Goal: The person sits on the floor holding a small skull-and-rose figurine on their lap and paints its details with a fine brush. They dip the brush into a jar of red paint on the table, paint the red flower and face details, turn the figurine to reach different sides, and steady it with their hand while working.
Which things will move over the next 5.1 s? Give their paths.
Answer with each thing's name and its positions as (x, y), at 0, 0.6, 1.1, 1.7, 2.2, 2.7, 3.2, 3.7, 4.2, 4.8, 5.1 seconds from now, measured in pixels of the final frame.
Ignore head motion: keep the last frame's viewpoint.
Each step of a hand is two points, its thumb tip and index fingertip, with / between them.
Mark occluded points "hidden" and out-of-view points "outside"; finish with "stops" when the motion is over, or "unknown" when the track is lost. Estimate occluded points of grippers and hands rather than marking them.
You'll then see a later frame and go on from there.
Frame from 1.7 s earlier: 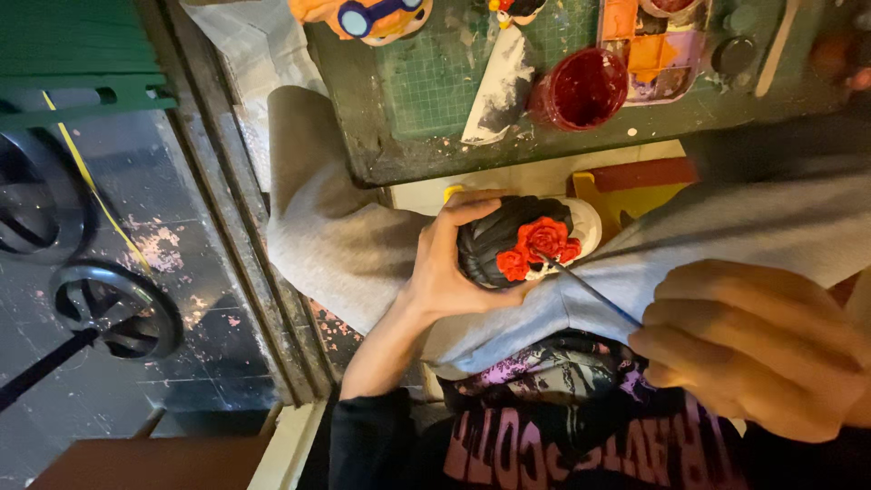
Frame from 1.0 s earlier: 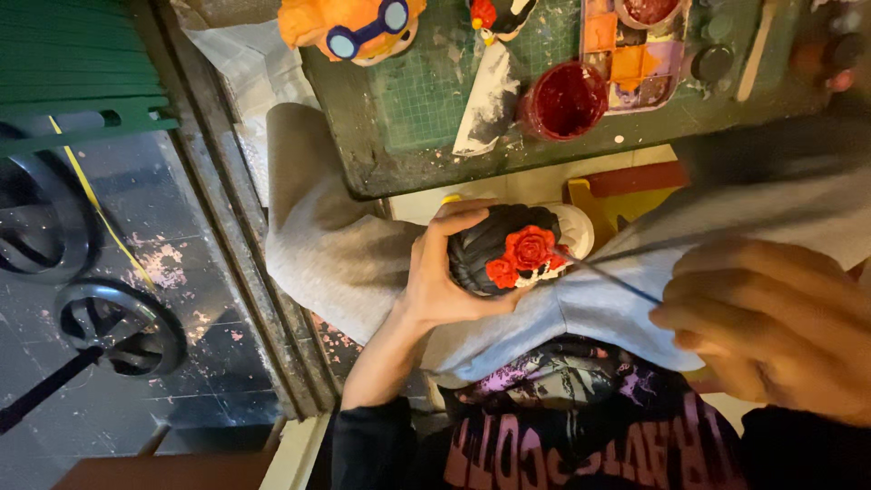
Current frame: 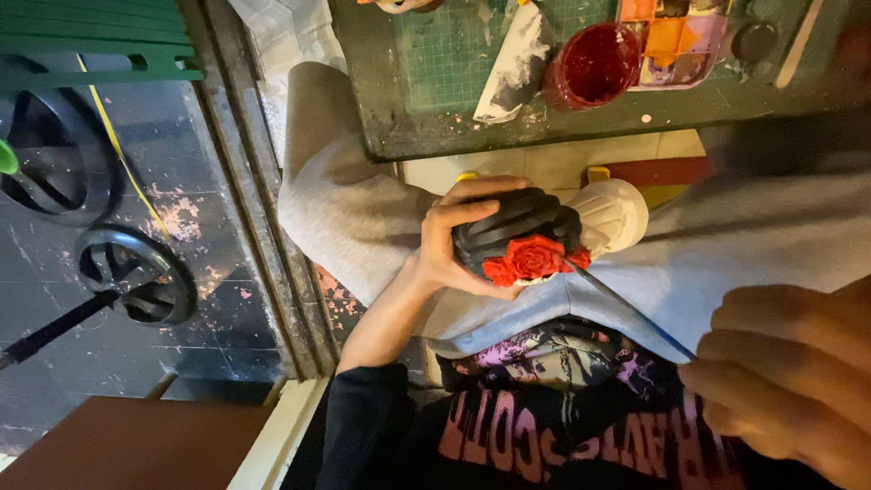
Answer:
skull figurine with black hair and red roses: (535, 235) (535, 234) (533, 232) (534, 222) (532, 205) stops
fine blue-handled paintbrush: (636, 313) (629, 308) (625, 298) (632, 167) (638, 57) (619, 38) (618, 37) (615, 44) (751, 200) (638, 265) (614, 263)
left hand: (522, 288)/(495, 205) (527, 277)/(498, 200) (530, 274)/(500, 198) (534, 262)/(498, 187) (537, 245)/(497, 168) (536, 239)/(497, 164) (535, 245)/(500, 166) (537, 241)/(494, 166) (537, 237)/(501, 160) (538, 239)/(505, 164) (537, 242)/(510, 162)
right hand: (687, 390)/(711, 364) (685, 398)/(698, 366) (675, 398)/(677, 350) (713, 268)/(736, 247) (645, 69)/(677, 61) (614, 58)/(642, 46) (606, 60)/(633, 46) (613, 51)/(641, 43) (799, 192)/(810, 180) (731, 296)/(703, 292) (691, 289)/(674, 285)

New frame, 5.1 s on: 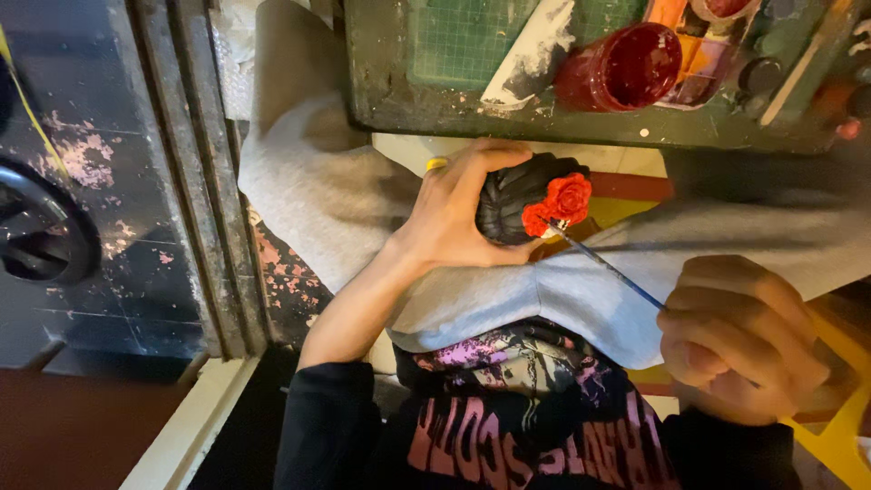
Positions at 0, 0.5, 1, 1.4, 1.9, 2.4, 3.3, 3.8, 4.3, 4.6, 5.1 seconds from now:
fine blue-handled paintbrush: (619, 275) (618, 271) (612, 267) (605, 270) (605, 270) (605, 272) (609, 271) (601, 280) (605, 279) (613, 278) (603, 282)
right hand: (691, 309)/(682, 305) (684, 299)/(674, 299) (660, 304)/(661, 299) (635, 318)/(648, 282) (637, 329)/(647, 299) (641, 323)/(650, 304) (627, 302)/(642, 289) (620, 328)/(634, 306) (627, 324)/(637, 299) (633, 298)/(638, 283) (610, 325)/(634, 300)

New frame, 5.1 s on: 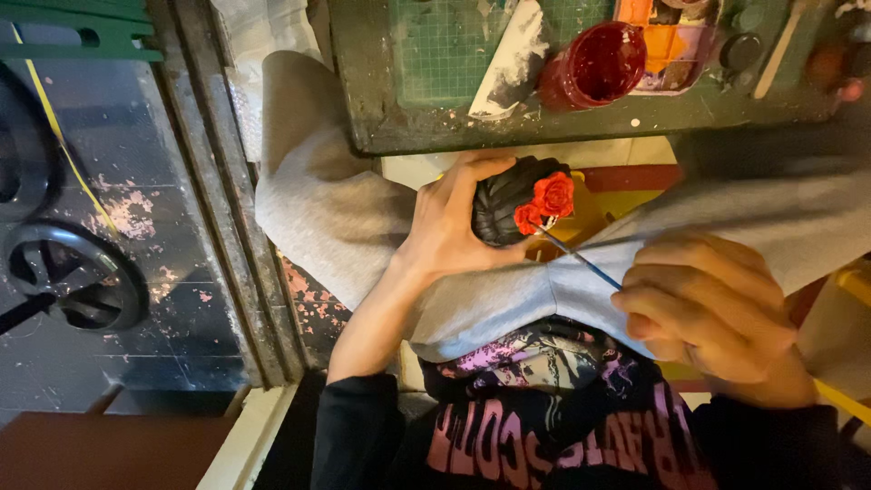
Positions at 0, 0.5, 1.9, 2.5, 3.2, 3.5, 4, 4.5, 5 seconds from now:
skull figurine with black hair and red roses: (523, 201) (521, 201) (521, 201) (521, 200) (522, 204) (526, 206) (543, 210) stops
fine blue-handled paintbrush: (595, 269) (601, 265) (593, 275) (609, 264) (613, 267) (622, 259) (648, 294) (636, 312) (621, 316)
left hand: (527, 240)/(501, 161) (524, 241)/(500, 161) (523, 238)/(497, 159) (529, 236)/(499, 158) (529, 238)/(502, 161) (533, 245)/(510, 164) (543, 251)/(533, 162) (545, 254)/(544, 163) (543, 254)/(541, 160)
right hand: (606, 309)/(628, 283) (630, 306)/(638, 280) (616, 309)/(631, 295) (625, 295)/(643, 278) (621, 275)/(636, 267) (627, 275)/(653, 253) (665, 327)/(672, 302) (654, 335)/(669, 328) (632, 350)/(648, 331)

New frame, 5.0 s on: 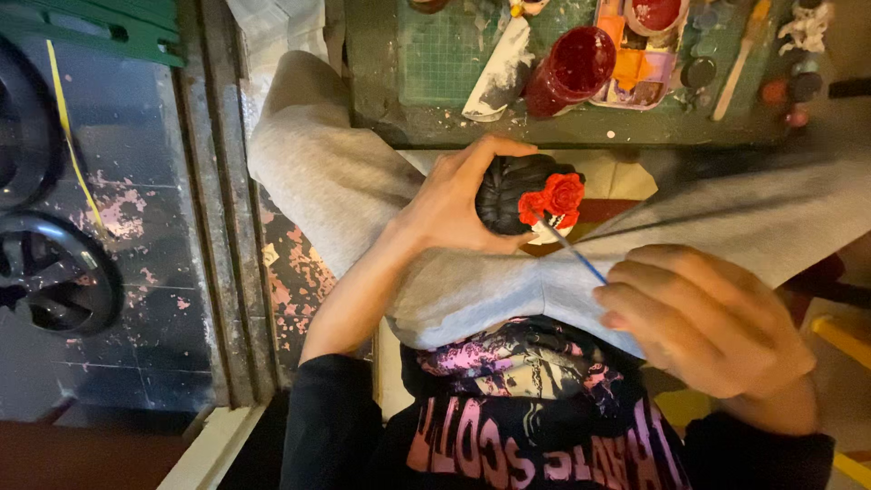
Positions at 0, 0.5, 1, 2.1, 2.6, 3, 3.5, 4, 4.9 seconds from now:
skull figurine with black hair and red roses: (529, 197) (528, 197) (526, 196) (510, 180) stops
fine blue-handled paintbrush: (592, 268) (611, 245) (607, 250) (613, 73) (603, 76) (607, 88) (743, 141) (630, 231) (606, 218)
left hand: (524, 237)/(525, 147) (522, 236)/(523, 151) (519, 236)/(518, 152) (520, 220)/(486, 131) (520, 220)/(487, 137) (519, 218)/(487, 133) (515, 221)/(484, 135) (514, 226)/(492, 137) (513, 225)/(492, 139)
right hand: (603, 302)/(616, 279) (627, 268)/(641, 254) (626, 276)/(638, 260) (613, 59)/(625, 54) (596, 67)/(610, 59) (615, 70)/(624, 74) (789, 128)/(778, 137) (661, 256)/(669, 245) (611, 249)/(608, 232)

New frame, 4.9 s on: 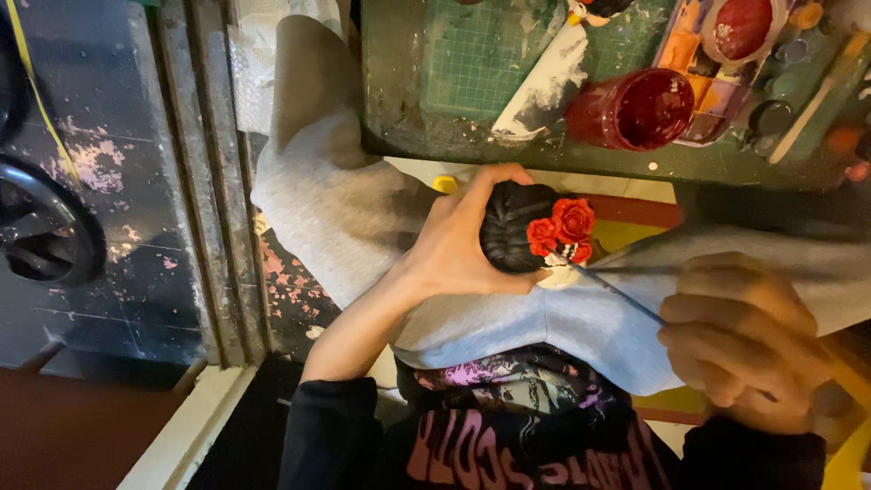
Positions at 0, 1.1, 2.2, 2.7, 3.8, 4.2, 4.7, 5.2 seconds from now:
fine blue-handled paintbrush: (651, 313) (630, 321) (636, 320) (631, 317) (640, 310) (637, 314) (631, 318) (644, 318)
right hand: (650, 348)/(652, 333) (636, 362)/(646, 337) (650, 331)/(650, 327) (627, 322)/(641, 317) (654, 315)/(658, 316) (655, 330)/(656, 321) (645, 336)/(658, 319) (673, 314)/(657, 322)

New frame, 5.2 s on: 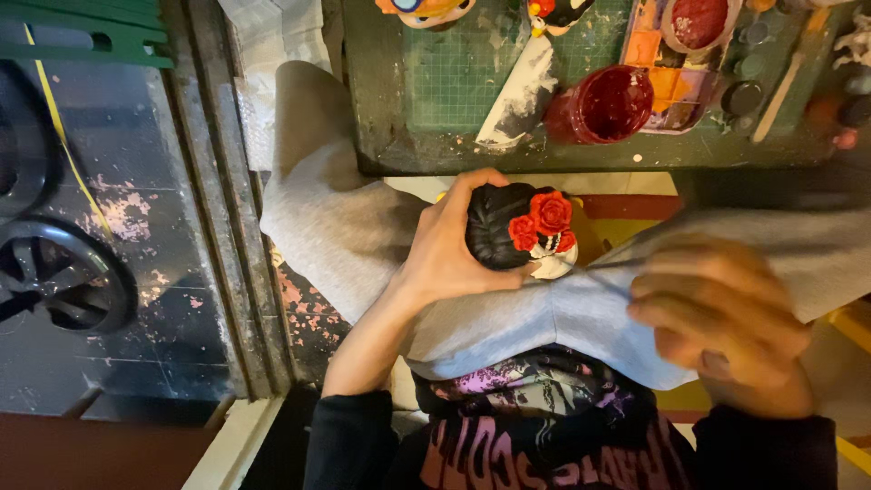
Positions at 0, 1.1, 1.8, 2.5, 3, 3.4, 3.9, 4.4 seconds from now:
skull figurine with black hair and red roses: (520, 230) (520, 229) (521, 229) (520, 229) (519, 229) (518, 229) (518, 230) (528, 263)
fine blue-handled paintbrush: (626, 295) (622, 291) (617, 288) (607, 287) (618, 296) (609, 306) (618, 312) (697, 312)
left hand: (529, 269)/(501, 177) (529, 268)/(500, 176) (529, 268)/(500, 178) (527, 270)/(502, 179) (525, 269)/(500, 179) (526, 268)/(499, 178) (525, 269)/(498, 178) (523, 306)/(484, 219)
right hand: (653, 288)/(639, 298) (633, 291)/(637, 282) (624, 312)/(635, 289) (627, 337)/(630, 285) (626, 318)/(640, 295) (618, 318)/(628, 312) (643, 368)/(646, 314) (794, 361)/(779, 315)

